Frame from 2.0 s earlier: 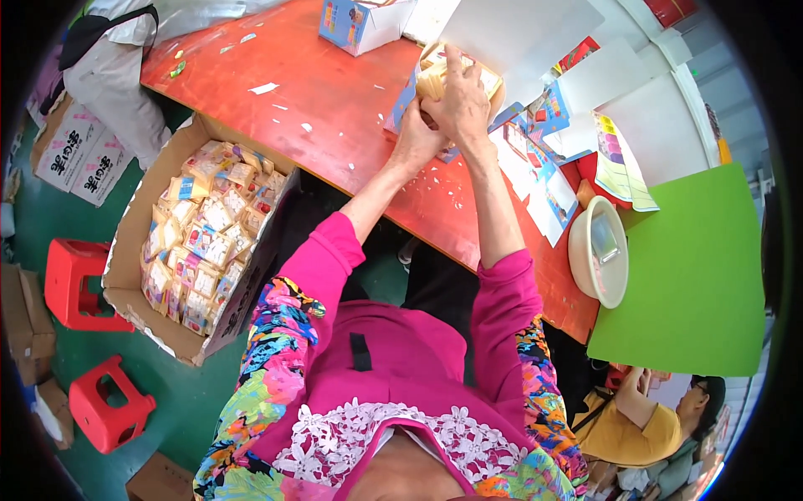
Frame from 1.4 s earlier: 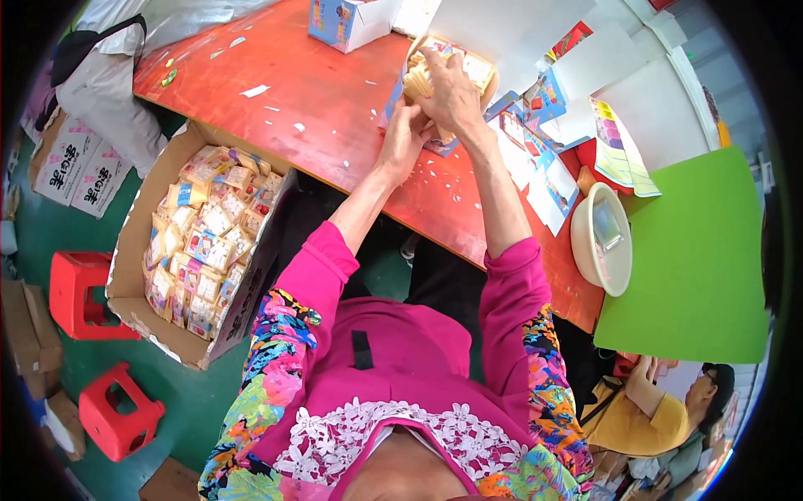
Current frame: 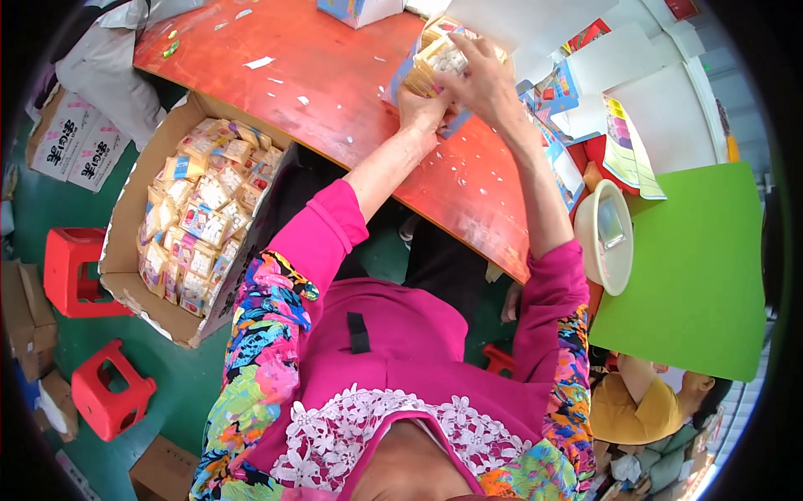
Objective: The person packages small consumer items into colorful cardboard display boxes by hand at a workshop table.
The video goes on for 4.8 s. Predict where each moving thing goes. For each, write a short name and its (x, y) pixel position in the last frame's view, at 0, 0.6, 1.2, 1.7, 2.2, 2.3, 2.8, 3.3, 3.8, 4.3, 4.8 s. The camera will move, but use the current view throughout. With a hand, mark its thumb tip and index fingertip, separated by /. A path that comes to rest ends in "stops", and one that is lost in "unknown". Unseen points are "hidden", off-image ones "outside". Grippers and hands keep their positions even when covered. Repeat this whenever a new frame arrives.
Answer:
stack of yellow card packs: (437, 68) (435, 75) (436, 78) (434, 84) (433, 85) (430, 89) (429, 98) (432, 92) (433, 100) (428, 101) (426, 100)
left hand: (460, 90)/(438, 79) (434, 99)/(435, 97) (427, 97)/(434, 102) (428, 107)/(435, 110) (412, 108)/(418, 123) (410, 111)/(414, 130) (412, 145)/(407, 150) (443, 136)/(447, 127) (428, 147)/(437, 133) stops
right hand: (447, 74)/(453, 44) (432, 87)/(422, 47) (434, 88)/(425, 47) (428, 100)/(413, 61) (423, 105)/(414, 64) (422, 108)/(415, 69) (425, 119)/(422, 91) (453, 86)/(448, 62) (443, 111)/(431, 62) (435, 113)/(428, 79) (438, 107)/(429, 68)

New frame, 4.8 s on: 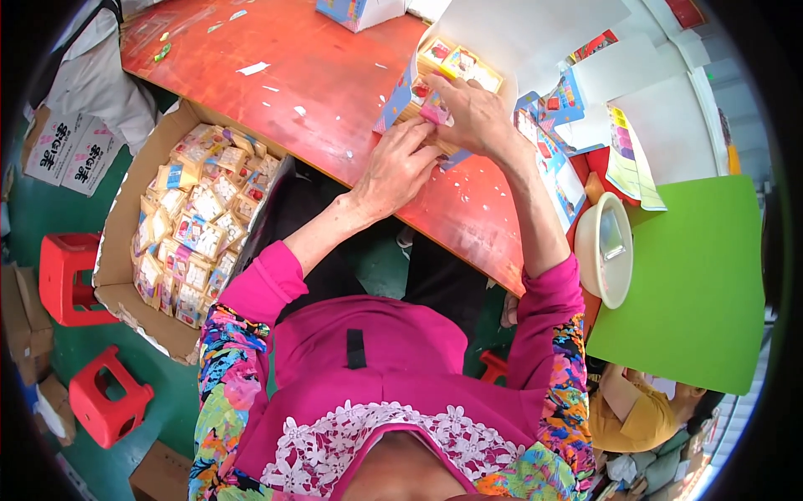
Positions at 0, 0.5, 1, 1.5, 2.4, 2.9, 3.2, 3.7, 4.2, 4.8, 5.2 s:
stack of yellow card packs: (429, 113) (438, 116) (442, 115) (448, 111) (438, 124) stops
card pack with pink band: (437, 110) (448, 92) (471, 38) (463, 56) hidden hidden hidden hidden hidden hidden hidden
stack of yellow card packs: hidden hidden hidden hidden hidden hidden (160, 273) (195, 239) (186, 240) (195, 226) (210, 244)
left hand: (433, 165)/(437, 147) (430, 160)/(439, 141) (440, 154)/(447, 132) (439, 158)/(452, 132) (231, 221)/(221, 206) (154, 263)/(166, 271) (155, 270)/(160, 275) (181, 237)/(180, 233) (174, 233)/(179, 227) (174, 235)/(184, 229) (187, 225)/(195, 227)
right hand: (441, 120)/(433, 79) (462, 108)/(451, 72) (477, 63)/(474, 26) (472, 80)/(467, 43) (488, 72)/(482, 40) (340, 103)/(324, 82) (208, 181)/(206, 162) (208, 148)/(203, 139) (198, 207)/(179, 198) (201, 215)/(198, 207) (239, 150)/(242, 140)

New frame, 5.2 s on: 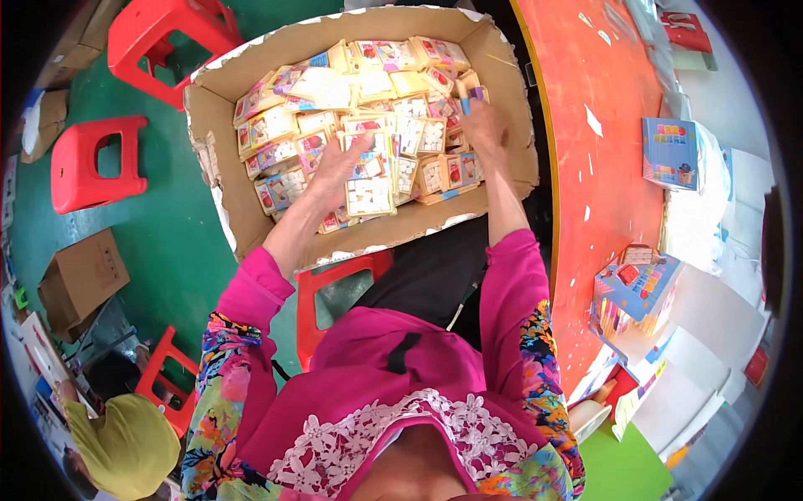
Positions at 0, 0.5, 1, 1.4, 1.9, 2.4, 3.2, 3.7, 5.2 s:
stack of yellow card packs: (369, 169) (378, 184) (364, 154) (423, 169) (529, 278) (535, 334) (529, 317) (538, 328) (595, 345)
card pack with purple band: hidden (470, 101) (464, 96) (563, 182) (577, 337) (573, 362) (567, 342) (569, 351) hidden
left hand: (370, 133)/(364, 131) (381, 146)/(390, 147) (335, 117)/(370, 119) (395, 124)/(430, 132) (532, 234)/(554, 246) (554, 315)/(554, 298) (554, 285)/(578, 320) (564, 298)/(571, 299) (567, 381)/(605, 320)
right hand: (464, 109)/(473, 103) (419, 163)/(408, 146) (467, 110)/(476, 108) (566, 211)/(577, 209) (560, 357)/(574, 357) (548, 350)/(556, 340) (555, 345)/(581, 333) (566, 349)/(571, 344) (593, 381)/(602, 332)

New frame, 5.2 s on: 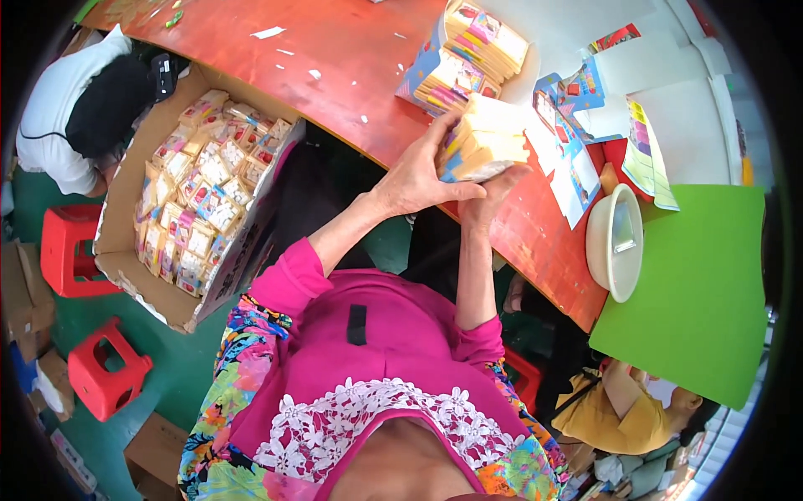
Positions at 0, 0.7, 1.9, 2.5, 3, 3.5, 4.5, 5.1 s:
blue cardboard display box: (464, 65) (464, 65) (464, 65) (476, 82) (483, 85) (487, 78) stops
stack of yellow card packs: (483, 140) (497, 43) (516, 25) (486, 36) (486, 54) (478, 63) (470, 58) (471, 55)
left hand: (481, 195)/(459, 111) (520, 95)/(477, 40) (547, 64)/(518, 28) (453, 57)/(433, 24) (434, 46)/(430, 32) (455, 102)/(447, 88) (486, 67)/(468, 66) (478, 60)/(464, 59)
right hand: (527, 170)/(497, 128) (529, 109)/(534, 92) (552, 17)/(531, 26) (485, 50)/(509, 6) (482, 62)/(487, 21) (463, 52)/(467, 41) (512, 53)/(515, 35) (533, 48)/(523, 43)

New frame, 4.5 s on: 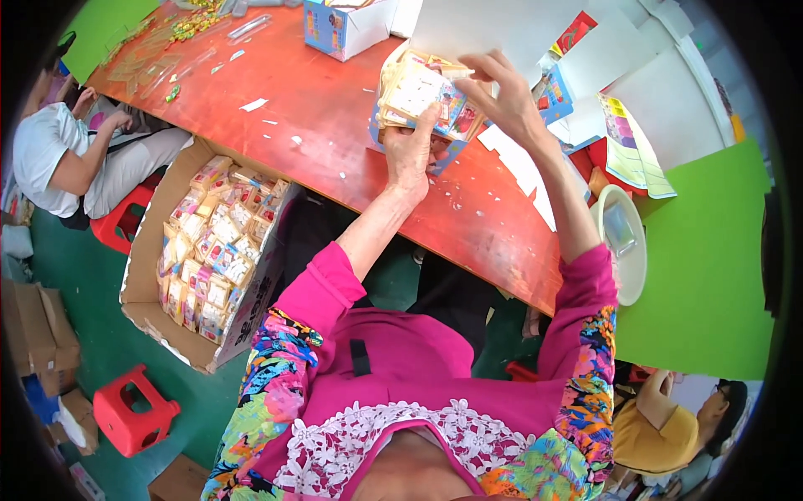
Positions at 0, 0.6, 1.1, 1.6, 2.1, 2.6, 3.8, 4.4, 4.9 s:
left hand: (437, 106)/(426, 108) (428, 102)/(422, 102) (431, 104)/(424, 103) (436, 103)/(430, 106) (434, 90)/(430, 97) (404, 121)/(416, 114) (384, 102)/(378, 89) (404, 100)/(419, 56) (409, 121)/(437, 82)
right hand: (458, 86)/(461, 67) (480, 75)/(473, 72) (452, 63)/(456, 60) (442, 74)/(432, 66) (412, 143)/(407, 61) (425, 114)/(407, 68) (418, 105)/(425, 70) (411, 119)/(417, 76) (452, 76)/(447, 67)

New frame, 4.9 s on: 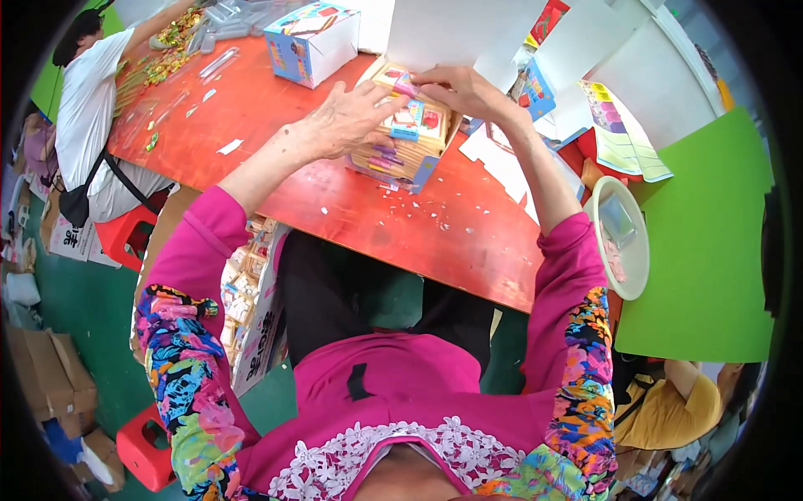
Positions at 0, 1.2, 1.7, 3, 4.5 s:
blue cardboard display box: (405, 135) (409, 153) (406, 154) (416, 151) (416, 181)
stack of yellow card packs: (404, 123) (411, 149) stops
left hand: (385, 143)/(407, 99) (337, 119)/(371, 117) (334, 99)/(361, 94) (351, 83)/(377, 80) (398, 167)/(425, 130)
right hand: (423, 89)/(418, 80) (498, 133)/(454, 116) (406, 100)/(414, 73) (494, 126)/(467, 109) (451, 155)/(454, 137)

